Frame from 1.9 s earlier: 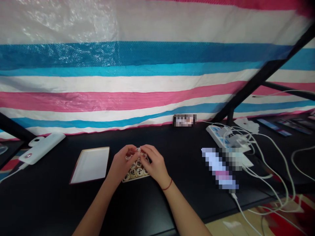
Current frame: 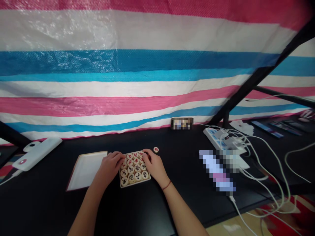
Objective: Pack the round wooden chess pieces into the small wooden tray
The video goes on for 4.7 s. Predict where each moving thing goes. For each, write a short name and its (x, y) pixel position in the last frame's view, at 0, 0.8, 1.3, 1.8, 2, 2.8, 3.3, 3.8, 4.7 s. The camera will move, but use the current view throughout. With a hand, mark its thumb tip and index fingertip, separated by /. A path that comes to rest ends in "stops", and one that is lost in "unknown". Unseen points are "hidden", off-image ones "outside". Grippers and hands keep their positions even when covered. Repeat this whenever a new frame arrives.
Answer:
round wooden chess piece: hidden (135, 155) (163, 144) (156, 148) stops
left hand: (123, 158)/(125, 158) (126, 154)/(126, 153) (128, 158)/(129, 153) (128, 160)/(130, 156) (127, 160)/(129, 156) (127, 160)/(129, 156) (124, 158)/(127, 156) (125, 158)/(126, 157) (129, 156)/(130, 155)
right hand: (144, 154)/(141, 151) (138, 159)/(136, 152) (162, 146)/(162, 139) (156, 150)/(156, 149) (156, 150)/(156, 150) (156, 149)/(156, 145) (152, 150)/(149, 146) (146, 155)/(142, 154) (146, 156)/(142, 153)

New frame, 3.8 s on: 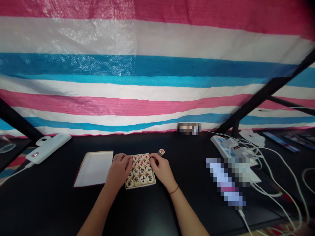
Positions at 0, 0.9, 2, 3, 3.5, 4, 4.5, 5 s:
round wooden chess piece: hidden hidden (144, 161) (166, 152) (166, 152) (166, 152) hidden hidden
left hand: (131, 159)/(132, 159) (135, 158)/(136, 157) (142, 162)/(143, 157) (139, 163)/(139, 152) (140, 165)/(142, 155) (139, 163)/(140, 154) (135, 161)/(138, 154) (134, 161)/(137, 154)
right hand: (152, 158)/(148, 157) (152, 159)/(147, 156) (142, 165)/(141, 155) (166, 154)/(166, 150) (159, 155)/(158, 152) (168, 151)/(168, 148) (166, 153)/(165, 150) (163, 155)/(162, 150)

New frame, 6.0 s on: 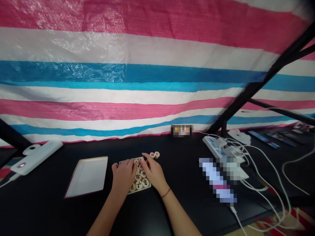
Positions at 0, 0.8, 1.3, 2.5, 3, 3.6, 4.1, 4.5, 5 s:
round wooden chess piece: hidden (139, 159) (147, 157) (161, 155) (161, 155) hidden hidden hidden hidden
round wooden chess piece: hidden (131, 165) (134, 159) (139, 168) (167, 152) (163, 154) stops
left hand: (135, 163)/(136, 161) (135, 161)/(139, 157) (134, 163)/(135, 157) (138, 172)/(142, 160) (135, 168)/(138, 159) (135, 169)/(140, 162) (130, 165)/(133, 159) (127, 163)/(127, 156) (130, 163)/(131, 162)
right hand: (143, 160)/(141, 154) (141, 166)/(140, 156) (146, 161)/(145, 154) (138, 171)/(137, 165) (166, 153)/(168, 148) (162, 157)/(161, 154) (163, 154)/(164, 149) (145, 162)/(141, 161) (144, 164)/(141, 163)

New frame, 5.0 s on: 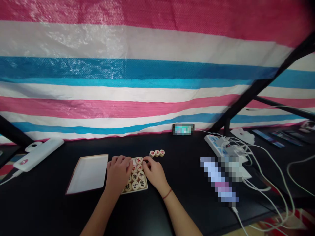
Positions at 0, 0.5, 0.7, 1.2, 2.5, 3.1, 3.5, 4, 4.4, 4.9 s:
round wooden chess piece: hidden hidden hidden (139, 159) (168, 153) (167, 153) (167, 153) hidden hidden hidden
round wooden chess piece: hidden hidden hidden (132, 164) (130, 161) (139, 167) (172, 151) (167, 153) stops
left hand: (130, 162)/(131, 160) (135, 162)/(135, 164) (136, 162)/(137, 161) (136, 161)/(139, 157) (133, 164)/(131, 155) (137, 170)/(141, 160) (136, 168)/(139, 159) (135, 168)/(139, 162) (129, 163)/(133, 157) (118, 167)/(123, 167)
right hand: (144, 163)/(141, 161) (141, 164)/(138, 162) (141, 164)/(138, 162) (138, 166)/(137, 157) (167, 155)/(168, 151) (136, 170)/(136, 167) (171, 152)/(173, 148) (168, 156)/(167, 153) (168, 154)/(168, 149) (139, 161)/(135, 165)

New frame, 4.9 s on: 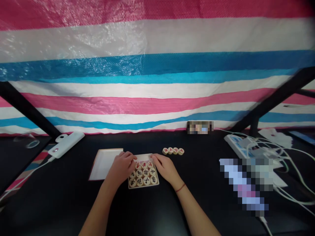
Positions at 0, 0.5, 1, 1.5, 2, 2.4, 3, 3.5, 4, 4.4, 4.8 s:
round wooden chess piece: hidden hidden hidden (147, 162) (164, 156) (167, 159) (165, 158) (165, 158) (165, 158) hidden hidden
round wooden chess piece: hidden hidden hidden (141, 162) (134, 157) (135, 157) (151, 170) (168, 156) stops
left hand: (133, 160)/(137, 161) (134, 162)/(135, 166) (134, 164)/(137, 166) (142, 163)/(144, 158) (138, 157)/(139, 153) (138, 158)/(134, 153) (149, 171)/(155, 161) (146, 166)/(150, 158) (143, 164)/(147, 161) stops
right hand: (153, 157)/(149, 160) (154, 157)/(150, 159) (154, 157)/(150, 159) (147, 166)/(146, 159) (164, 157)/(163, 150) (167, 160)/(168, 160) (148, 171)/(150, 168) (168, 158)/(166, 151) (168, 159)/(167, 155) (166, 159)/(167, 157) (167, 158)/(167, 158)

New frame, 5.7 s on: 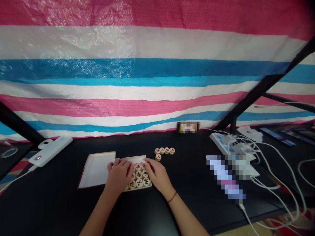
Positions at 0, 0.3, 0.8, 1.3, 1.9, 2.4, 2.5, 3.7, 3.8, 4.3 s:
round wooden chess piece: hidden hidden (140, 167) (166, 156) (163, 157) (163, 157) (163, 157) hidden hidden hidden
round wooden chess piece: hidden hidden hidden (128, 162) (141, 171) (167, 154) (171, 154) (164, 155) stops
left hand: (132, 165)/(132, 167) (132, 166)/(133, 166) (139, 168)/(142, 164) (133, 162)/(134, 159) (141, 171)/(146, 160) (137, 167)/(141, 158) (136, 166)/(139, 159) (135, 165)/(138, 163) (135, 165)/(138, 163) (128, 161)/(131, 158)
right hand: (146, 163)/(142, 161) (146, 163)/(143, 161) (141, 170)/(140, 164) (167, 158)/(166, 154) (141, 174)/(143, 172) (167, 157)/(167, 152) (169, 157)/(170, 153) (165, 159)/(164, 156) (165, 159)/(164, 156) (160, 161)/(156, 158)

